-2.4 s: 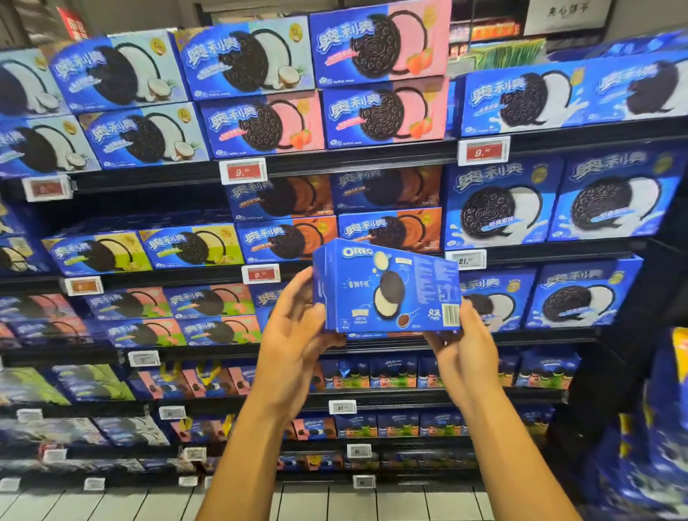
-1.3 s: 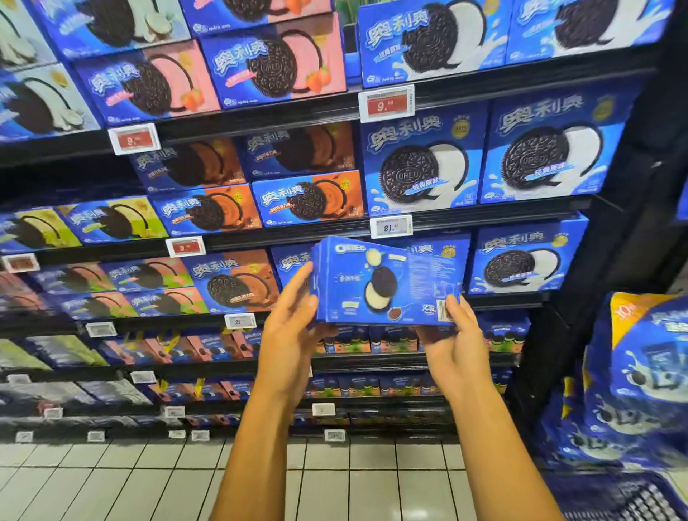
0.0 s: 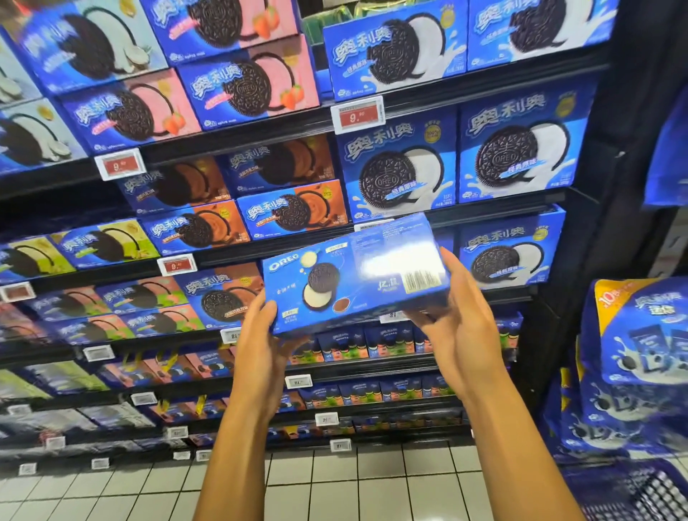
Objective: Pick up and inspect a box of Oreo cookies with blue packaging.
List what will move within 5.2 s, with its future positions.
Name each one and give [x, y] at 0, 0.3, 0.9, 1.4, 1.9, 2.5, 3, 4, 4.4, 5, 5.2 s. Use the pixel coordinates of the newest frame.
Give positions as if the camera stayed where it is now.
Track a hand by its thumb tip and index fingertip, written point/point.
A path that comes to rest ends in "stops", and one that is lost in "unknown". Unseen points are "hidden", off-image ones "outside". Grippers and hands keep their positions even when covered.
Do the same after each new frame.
small oblong blue Oreo box: [355, 275] [354, 274] [354, 266] [341, 268] [361, 266] [382, 259] [391, 262] [381, 245] [358, 231] [319, 186] [298, 184]
left hand: [274, 301]/[285, 285] [273, 295]/[274, 268] [356, 269]/[355, 248] [302, 270]/[324, 258] [274, 262]/[308, 249] [296, 264]/[303, 249] [304, 260]/[312, 251] [297, 252]/[303, 235] [288, 240]/[286, 223] [255, 209]/[251, 184] [234, 201]/[229, 174]
right hand: [447, 273]/[433, 252] [428, 293]/[439, 261] [343, 317]/[385, 245] [390, 304]/[395, 247] [438, 270]/[429, 254] [451, 268]/[462, 240] [461, 268]/[467, 245] [451, 245]/[454, 220] [423, 227]/[432, 202] [381, 195]/[389, 156] [368, 193]/[377, 158]

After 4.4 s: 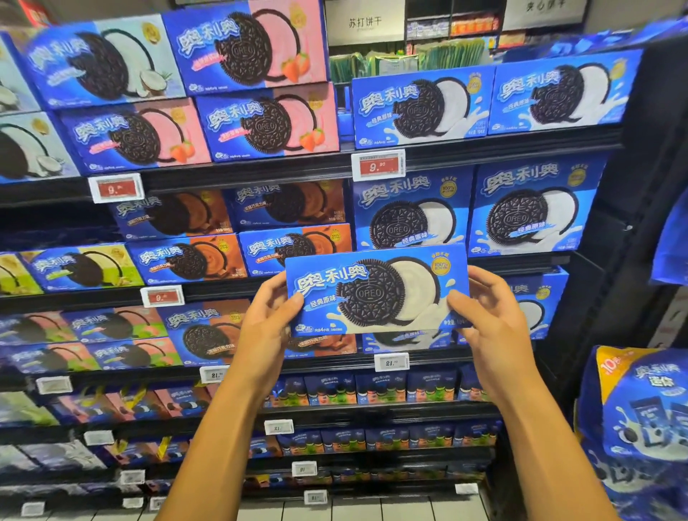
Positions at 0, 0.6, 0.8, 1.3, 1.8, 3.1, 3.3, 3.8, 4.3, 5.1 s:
small oblong blue Oreo box: [377, 290] [346, 241] [328, 239] [330, 248] [311, 242] [510, 5] outside [571, 17] [572, 19] [581, 12]
left hand: [300, 294]/[298, 272] [265, 254]/[263, 227] [246, 248]/[244, 217] [230, 267]/[224, 213] [208, 263]/[205, 209] [422, 47]/outside [471, 32]/outside [505, 45]/[497, 2] [514, 42]/outside outside
right hand: [447, 293]/[458, 268] [409, 258]/[423, 221] [397, 256]/[410, 222] [403, 255]/[400, 235] [387, 246]/[379, 225] [599, 6]/outside outside [641, 15]/[657, 13] [637, 12]/[653, 9] outside

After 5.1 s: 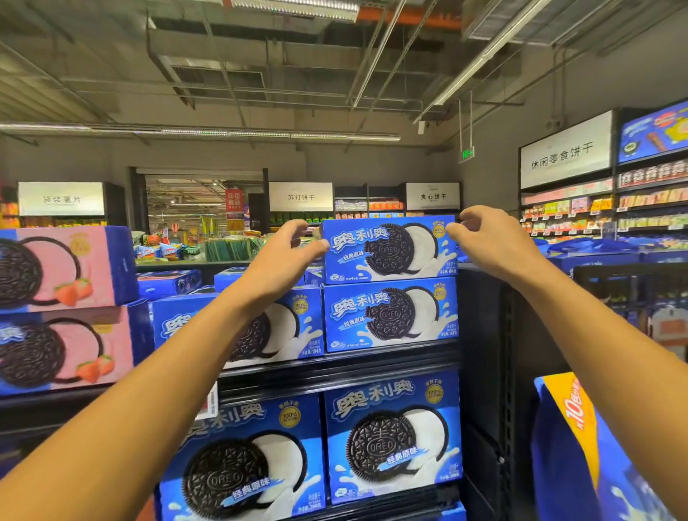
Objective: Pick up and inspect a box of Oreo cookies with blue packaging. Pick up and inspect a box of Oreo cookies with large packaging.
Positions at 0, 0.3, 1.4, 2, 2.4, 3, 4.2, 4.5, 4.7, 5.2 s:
large square blue Oreo box: [242, 462] [242, 462] [241, 462] [241, 464] [239, 467] [240, 469] [236, 489] [219, 515] outside outside
left hand: [325, 238]/[311, 222] [281, 269]/[292, 266] [180, 492]/[160, 454] [190, 480]/[162, 448] [187, 480]/[168, 443] [188, 475]/[159, 445] [168, 497]/[177, 468] outside/[146, 475] outside outside
right hand: [447, 223]/[457, 219] [427, 253]/[430, 251] [309, 470]/[326, 433] [301, 469]/[328, 430] [300, 461]/[325, 427] [297, 464]/[316, 429] [304, 474]/[329, 436] [304, 512]/[318, 474] outside outside

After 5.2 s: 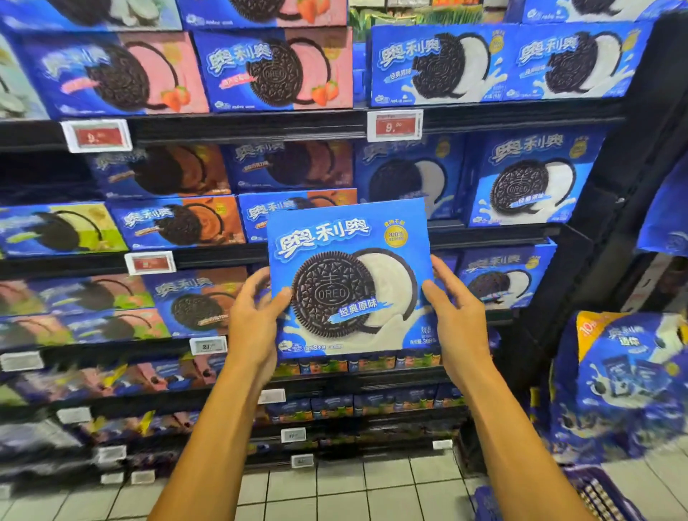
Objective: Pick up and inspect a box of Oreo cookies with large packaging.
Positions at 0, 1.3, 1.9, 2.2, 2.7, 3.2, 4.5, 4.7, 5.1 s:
large square blue Oreo box: [353, 279] [338, 322] [396, 311] [415, 318] [448, 330] [437, 363] [422, 314] [422, 314] [429, 306]
left hand: [286, 293]/[276, 270] [279, 346]/[258, 309] [350, 331]/[336, 285] [429, 346]/[385, 287] [494, 360]/[456, 295] [481, 406]/[449, 329] [368, 333]/[345, 301] [360, 334]/[345, 303] [378, 328]/[357, 296]
right hand: [422, 284]/[429, 259] [398, 338]/[420, 299] [437, 343]/[435, 324] [441, 350]/[432, 339] [444, 354]/[426, 348] [448, 368]/[435, 354] [494, 339]/[493, 317] [505, 338]/[489, 315] [506, 320]/[496, 296]

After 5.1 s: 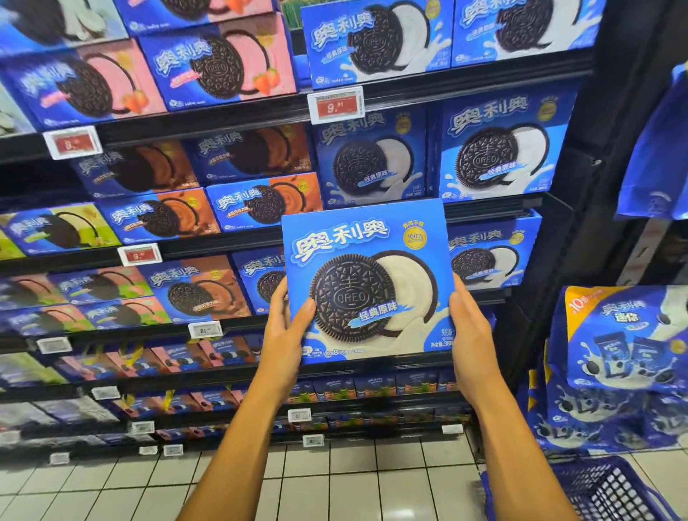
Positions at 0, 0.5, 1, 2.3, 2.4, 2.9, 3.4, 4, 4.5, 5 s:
large square blue Oreo box: [368, 281] [373, 275] [367, 278] [355, 294] [355, 295] [367, 294] [395, 280] [381, 284] [368, 284] [386, 269]
left hand: [312, 303]/[299, 274] [315, 294]/[301, 263] [322, 297]/[312, 275] [336, 307]/[334, 296] [336, 306]/[335, 294] [322, 292]/[332, 298] [310, 254]/[325, 254] [307, 290]/[309, 268] [306, 310]/[289, 257] [321, 301]/[304, 250]
right hand: [446, 293]/[444, 270] [441, 296]/[448, 265] [425, 300]/[443, 265] [375, 310]/[380, 271] [378, 311]/[381, 270] [439, 278]/[439, 247] [467, 275]/[453, 266] [463, 292]/[444, 275] [429, 303]/[429, 271] [422, 308]/[447, 262]

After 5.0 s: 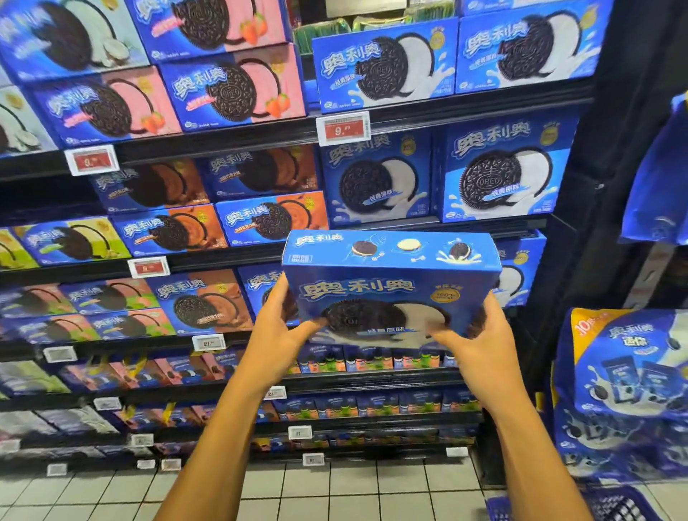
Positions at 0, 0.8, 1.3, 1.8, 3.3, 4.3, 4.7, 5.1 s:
large square blue Oreo box: [389, 288] [392, 307] [386, 307] [380, 307] [383, 318] [346, 293] [352, 314] [359, 317]
left hand: [324, 319]/[309, 267] [314, 320]/[310, 295] unknown
right hand: [424, 328]/[450, 282] [429, 329]/[440, 295] unknown

